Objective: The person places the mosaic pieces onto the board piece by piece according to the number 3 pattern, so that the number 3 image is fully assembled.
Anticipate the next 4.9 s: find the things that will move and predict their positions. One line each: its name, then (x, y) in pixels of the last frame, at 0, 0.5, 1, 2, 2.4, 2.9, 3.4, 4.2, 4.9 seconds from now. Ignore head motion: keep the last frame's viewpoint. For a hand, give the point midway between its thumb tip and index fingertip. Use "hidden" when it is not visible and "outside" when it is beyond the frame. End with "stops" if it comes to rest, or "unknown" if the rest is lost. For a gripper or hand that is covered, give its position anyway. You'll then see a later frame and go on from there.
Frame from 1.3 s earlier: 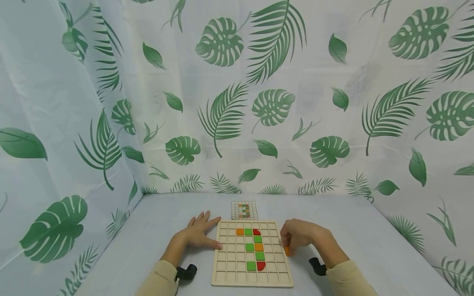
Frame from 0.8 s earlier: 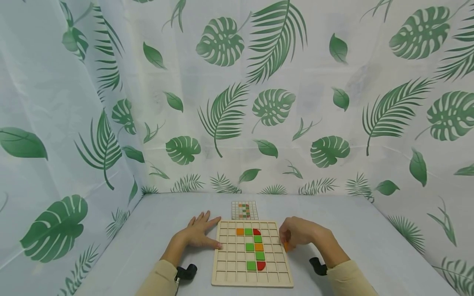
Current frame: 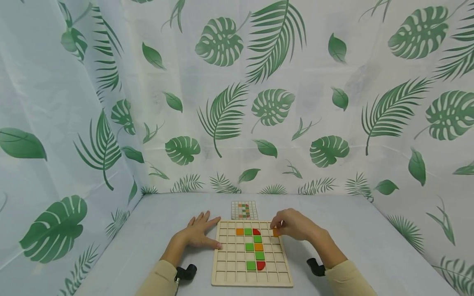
orange square mosaic tile: (276, 233) (272, 229) (263, 231) (252, 238) (247, 246) (243, 255) (242, 260) (242, 262) (241, 265)
right hand: (280, 231) (276, 227) (268, 229) (258, 236) (253, 243) (249, 251) (246, 256) (246, 257) (247, 263)

